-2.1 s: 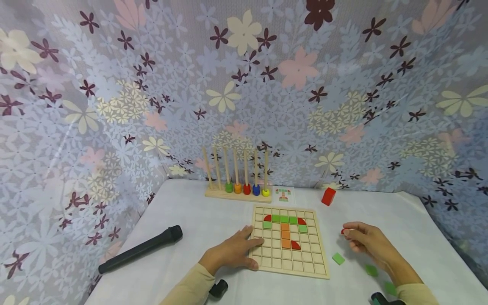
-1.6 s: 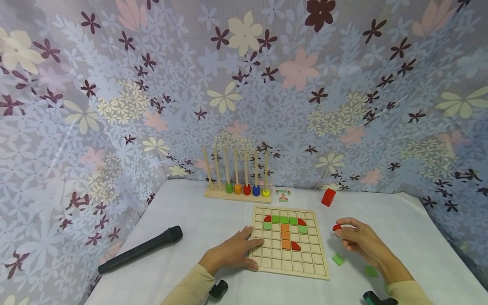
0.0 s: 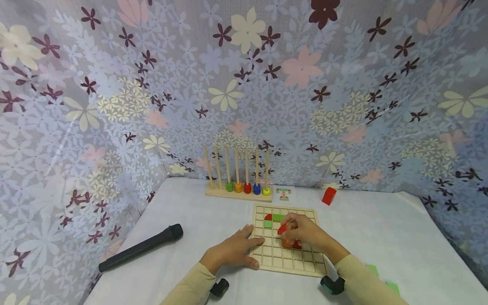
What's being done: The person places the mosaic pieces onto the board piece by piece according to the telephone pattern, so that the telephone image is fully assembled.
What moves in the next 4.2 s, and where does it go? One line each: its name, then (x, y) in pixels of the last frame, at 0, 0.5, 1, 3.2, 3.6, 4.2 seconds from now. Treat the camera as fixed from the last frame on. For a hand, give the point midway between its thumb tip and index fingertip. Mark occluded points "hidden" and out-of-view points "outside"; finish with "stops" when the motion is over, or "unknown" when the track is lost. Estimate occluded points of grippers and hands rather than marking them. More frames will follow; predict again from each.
red quarter-circle mosaic piece: (282, 229) (278, 242) stops
green square mosaic piece: (393, 288) (393, 288) (393, 288) hidden (387, 283) (324, 263)
right hand: (286, 230) (282, 241) (283, 243) unknown

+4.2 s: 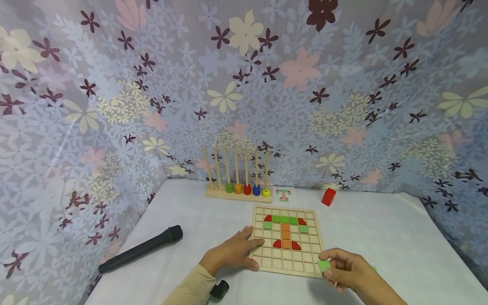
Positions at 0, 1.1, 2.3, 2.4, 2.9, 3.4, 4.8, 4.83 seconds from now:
green square mosaic piece: (324, 265) (299, 256) stops
green square mosaic piece: (374, 269) (374, 269) (374, 269) (374, 269) (374, 269) (376, 275) (330, 231) (329, 231)
right hand: (325, 262) (307, 252) (349, 244) (358, 250) (371, 275) (376, 272) (333, 230) (332, 230)

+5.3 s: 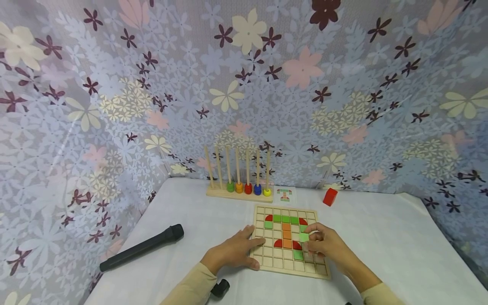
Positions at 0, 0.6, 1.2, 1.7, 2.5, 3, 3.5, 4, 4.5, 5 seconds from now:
green square mosaic piece: (303, 237) (288, 252) (287, 253) (288, 253) (288, 253) (288, 253) (288, 253) (288, 253) (288, 253) hidden
green square mosaic piece: (340, 259) (340, 259) (340, 259) (340, 259) (340, 259) (344, 248) (345, 225) (316, 222) (288, 233) (278, 251)
right hand: (308, 236) (294, 254) (296, 252) (341, 250) (343, 258) (345, 245) (344, 221) (320, 220) (293, 231) (283, 251)

